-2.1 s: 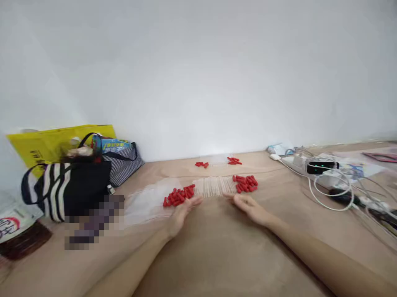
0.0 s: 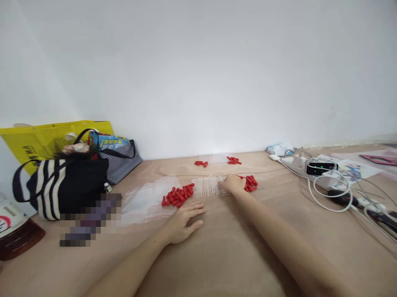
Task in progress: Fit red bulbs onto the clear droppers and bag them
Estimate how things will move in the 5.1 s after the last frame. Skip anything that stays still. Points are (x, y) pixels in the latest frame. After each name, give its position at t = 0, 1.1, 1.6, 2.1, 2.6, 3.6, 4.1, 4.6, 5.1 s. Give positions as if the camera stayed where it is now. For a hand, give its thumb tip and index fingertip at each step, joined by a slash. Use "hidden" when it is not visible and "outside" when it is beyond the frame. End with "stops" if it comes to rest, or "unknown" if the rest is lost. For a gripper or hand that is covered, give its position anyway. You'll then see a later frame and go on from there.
red rubber bulb: hidden hidden (200, 194) (205, 213) (205, 206) (209, 213) stops
right hand: (221, 183)/(226, 184) (223, 207)/(223, 210) (229, 203)/(219, 200) (227, 204)/(223, 206) (225, 208)/(221, 209) (224, 213)/(220, 215) (225, 213)/(222, 217) (225, 213)/(222, 217) (225, 212)/(223, 214)

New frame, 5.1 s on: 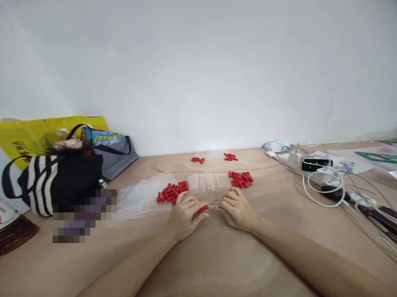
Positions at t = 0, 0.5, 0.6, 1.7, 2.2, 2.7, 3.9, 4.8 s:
clear glass dropper tube: (213, 207) (212, 211) (213, 211) (213, 207) (214, 202) (240, 174) hidden hidden
red rubber bulb: (203, 209) (205, 211) (206, 211) (201, 208) (202, 202) (237, 166) (229, 172) (229, 172)
left hand: (208, 214)/(208, 207) (209, 212)/(209, 215) (209, 213)/(209, 215) (206, 208)/(206, 209) (206, 213)/(204, 195) (204, 211)/(204, 206) stops
right hand: (219, 208)/(217, 210) (221, 212)/(215, 215) (221, 212)/(215, 215) (218, 208)/(218, 210) (220, 202)/(219, 203) (243, 174)/(243, 173) (234, 179)/(233, 179) (235, 182)/(237, 187)

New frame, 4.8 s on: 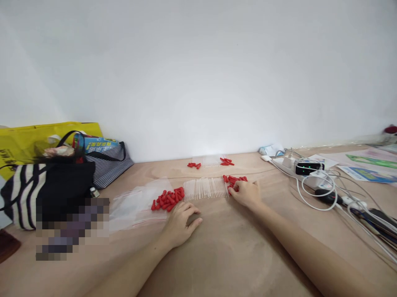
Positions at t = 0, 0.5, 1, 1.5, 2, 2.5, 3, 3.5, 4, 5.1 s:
red rubber bulb: (236, 188) (236, 190) (214, 209) (219, 214) (219, 214) (219, 212) (216, 203) (211, 207) (213, 210) (214, 213)
clear glass dropper tube: hidden hidden hidden hidden hidden hidden (197, 206) (199, 210) (203, 210) (204, 215)
left hand: (200, 219)/(200, 216) (200, 219)/(201, 216) (200, 219)/(201, 216) (200, 196)/(202, 197) (211, 183)/(207, 182) (212, 182)/(210, 182) (192, 208)/(199, 207) (193, 211)/(199, 212) (196, 213)/(202, 211) (201, 216)/(207, 212)
right hand: (231, 188)/(234, 193) (232, 188)/(235, 196) (217, 213)/(218, 206) (223, 215)/(217, 215) (222, 215)/(218, 216) (222, 214)/(219, 214) (220, 205)/(211, 203) (213, 210)/(209, 210) (208, 214)/(205, 216) (208, 216)/(206, 218)

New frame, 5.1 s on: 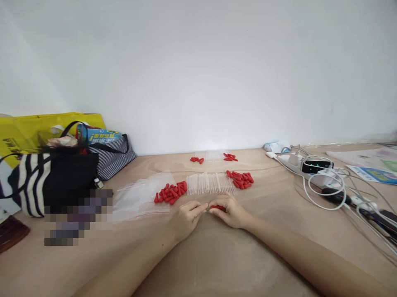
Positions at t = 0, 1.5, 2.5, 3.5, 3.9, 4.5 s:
red rubber bulb: (217, 208) (219, 206) (229, 169) stops
clear glass dropper tube: (206, 210) (205, 208) (231, 180) hidden hidden hidden
left hand: (203, 210)/(209, 206) (201, 209)/(201, 213) (202, 213)/(204, 214) (202, 212)/(204, 215) (190, 191)/(183, 187) (186, 184)/(184, 187)
right hand: (210, 211)/(208, 213) (211, 210)/(211, 209) (229, 173)/(233, 170) (218, 183)/(223, 184) (218, 183)/(221, 182) (216, 179)/(219, 180)

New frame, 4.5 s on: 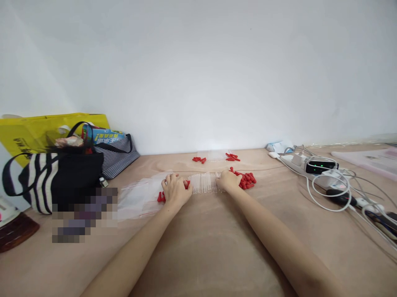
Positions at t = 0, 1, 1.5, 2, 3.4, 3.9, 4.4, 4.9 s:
clear glass dropper tube: hidden (212, 199) (211, 202) (211, 209) (210, 213) (212, 205) (237, 181) hidden
red rubber bulb: hidden (198, 203) (200, 202) (201, 209) (201, 215) (201, 204) (239, 173) (237, 169)
left hand: (189, 184)/(186, 186) (202, 204)/(204, 203) (203, 203)/(205, 205) (205, 210)/(206, 216) (207, 214)/(205, 221) (202, 207)/(203, 196) (199, 208)/(201, 203) (199, 208)/(202, 205)
right hand: (219, 179)/(222, 179) (221, 203)/(214, 204) (218, 206)/(213, 208) (218, 210)/(212, 211) (214, 212)/(213, 218) (219, 206)/(215, 207) (239, 177)/(239, 174) (235, 179)/(234, 181)

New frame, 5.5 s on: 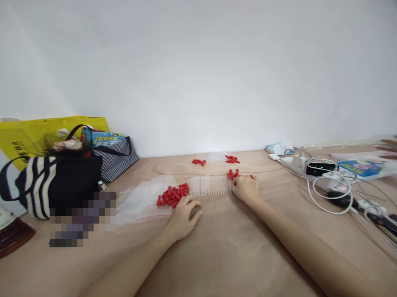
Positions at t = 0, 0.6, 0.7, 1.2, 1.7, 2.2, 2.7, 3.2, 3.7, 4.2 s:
clear glass dropper tube: hidden hidden hidden hidden (235, 191) (225, 191) (218, 202) (217, 202) (212, 198) (209, 202)
left hand: (200, 211)/(202, 209) (199, 211)/(202, 209) (200, 210)/(202, 208) (200, 211)/(202, 209) (200, 211)/(203, 209) (183, 193)/(178, 185) (171, 186)/(178, 188) (173, 185)/(175, 187) (199, 207)/(202, 203) (201, 206)/(204, 206)
right hand: (236, 183)/(236, 187) (235, 184)/(233, 187) (235, 183)/(234, 188) (236, 188)/(237, 190) (239, 196)/(242, 199) (233, 198)/(233, 201) (227, 204)/(227, 208) (227, 204)/(225, 208) (220, 200)/(216, 203) (217, 205)/(213, 208)

